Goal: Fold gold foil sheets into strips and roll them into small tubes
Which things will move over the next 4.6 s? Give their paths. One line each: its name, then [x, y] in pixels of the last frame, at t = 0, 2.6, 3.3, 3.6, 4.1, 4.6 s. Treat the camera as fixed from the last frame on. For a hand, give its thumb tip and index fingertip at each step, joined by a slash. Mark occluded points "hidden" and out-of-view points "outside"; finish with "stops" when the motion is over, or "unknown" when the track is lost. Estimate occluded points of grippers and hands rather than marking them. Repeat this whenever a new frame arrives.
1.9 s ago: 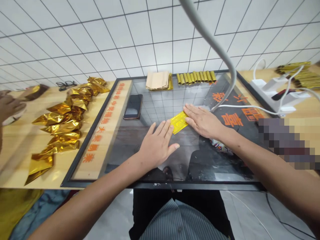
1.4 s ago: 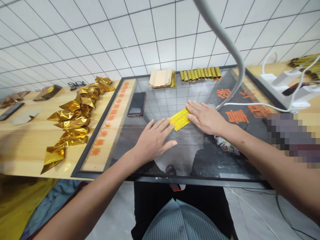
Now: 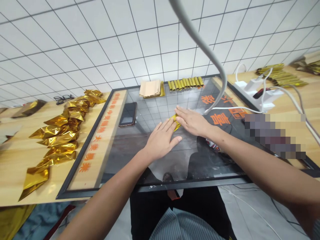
folded gold foil strip: [177, 121] [175, 118] [175, 118] [175, 117] [176, 135] [165, 118]
left hand: [180, 136]/[178, 123] [170, 122]/[165, 115] [169, 120]/[165, 115] [168, 119]/[164, 117] [179, 132]/[175, 135] [168, 116]/[163, 119]
right hand: [177, 119]/[174, 111] [180, 115]/[179, 108] [180, 116]/[179, 107] [182, 111]/[182, 104] [177, 124]/[173, 112] [171, 126]/[176, 125]

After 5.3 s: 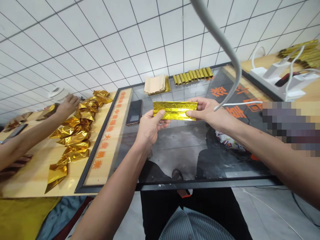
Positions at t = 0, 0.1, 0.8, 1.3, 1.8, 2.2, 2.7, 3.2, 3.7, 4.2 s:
folded gold foil strip: [175, 111] [176, 110] [178, 109] [177, 109] [180, 116] [181, 117] [180, 120] stops
left hand: [169, 109]/[164, 111] [168, 108]/[164, 112] [167, 107]/[167, 113] [165, 106]/[166, 113] [163, 113]/[167, 111] [191, 136]/[190, 121] [192, 138]/[190, 119] [188, 140]/[186, 121] [172, 145]/[173, 129] [175, 137]/[174, 123]
right hand: [183, 114]/[186, 107] [184, 114]/[187, 106] [188, 106]/[192, 102] [188, 106]/[191, 103] [190, 112]/[189, 104] [191, 112]/[188, 103] [181, 122]/[176, 105] [183, 127]/[182, 113] stops

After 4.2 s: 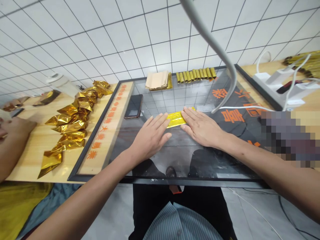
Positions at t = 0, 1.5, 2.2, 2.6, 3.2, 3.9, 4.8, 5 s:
left hand: [172, 134]/[173, 121] [183, 135]/[180, 119] [171, 132]/[168, 119] [183, 136]/[180, 121] [182, 134]/[181, 117] [177, 131]/[175, 120] [173, 131]/[170, 118] [177, 130]/[174, 118]
right hand: [182, 126]/[182, 113] [180, 127]/[181, 113] [179, 128]/[179, 114] [184, 122]/[183, 112] [172, 128]/[172, 112] [183, 121]/[184, 111] stops

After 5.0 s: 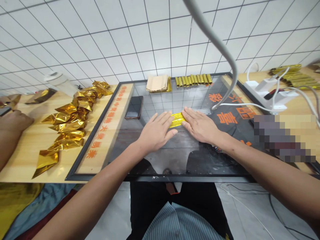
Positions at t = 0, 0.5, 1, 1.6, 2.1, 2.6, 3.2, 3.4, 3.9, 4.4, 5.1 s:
left hand: [177, 131]/[173, 119] [177, 136]/[175, 122] [177, 137]/[175, 122] [177, 137]/[175, 121] [177, 137]/[175, 122] [176, 136]/[175, 119] [175, 136]/[174, 122] [176, 136]/[175, 122] [176, 137]/[175, 122] [176, 137]/[175, 121] [169, 138]/[167, 125]
right hand: [183, 123]/[183, 112] [190, 116]/[192, 107] [175, 126]/[175, 115] [176, 128]/[177, 111] [187, 130]/[188, 117] [169, 128]/[173, 113] [187, 116]/[190, 108] [183, 116]/[187, 104] [185, 128]/[186, 115] [167, 129]/[169, 116] [175, 125]/[176, 114]

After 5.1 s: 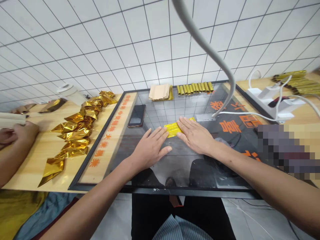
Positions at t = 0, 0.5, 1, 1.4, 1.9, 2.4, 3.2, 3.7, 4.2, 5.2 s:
left hand: [171, 147]/[169, 133] [184, 139]/[178, 125] [181, 143]/[177, 126] [180, 145]/[178, 130] [179, 144]/[177, 129] [181, 145]/[178, 130] [181, 145]/[177, 129] [172, 148]/[171, 133] [179, 150]/[178, 134] [185, 145]/[181, 128]
right hand: [177, 134]/[178, 122] [178, 134]/[178, 122] [178, 134]/[178, 122] [183, 128]/[183, 118] [173, 138]/[176, 120] [179, 134]/[183, 121] [174, 134]/[176, 122] [178, 132]/[180, 120] [180, 131]/[180, 120] [187, 123]/[190, 112]

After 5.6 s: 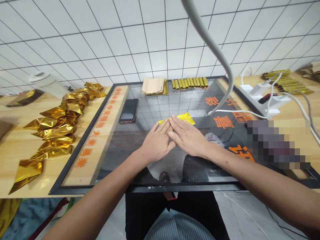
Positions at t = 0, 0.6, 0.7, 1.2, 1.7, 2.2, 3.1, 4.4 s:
folded gold foil strip: [177, 122] [177, 122] [172, 120] stops
left hand: [177, 140]/[175, 122] [180, 139]/[174, 123] [178, 137]/[172, 122] [177, 135]/[171, 121] [177, 135]/[171, 120] [173, 139]/[167, 125] [175, 132]/[170, 118] [163, 146]/[161, 131]
right hand: [168, 134]/[169, 120] [184, 116]/[186, 107] [181, 116]/[183, 104] [172, 130]/[172, 118] [169, 126]/[168, 110] [170, 124]/[169, 113] stops

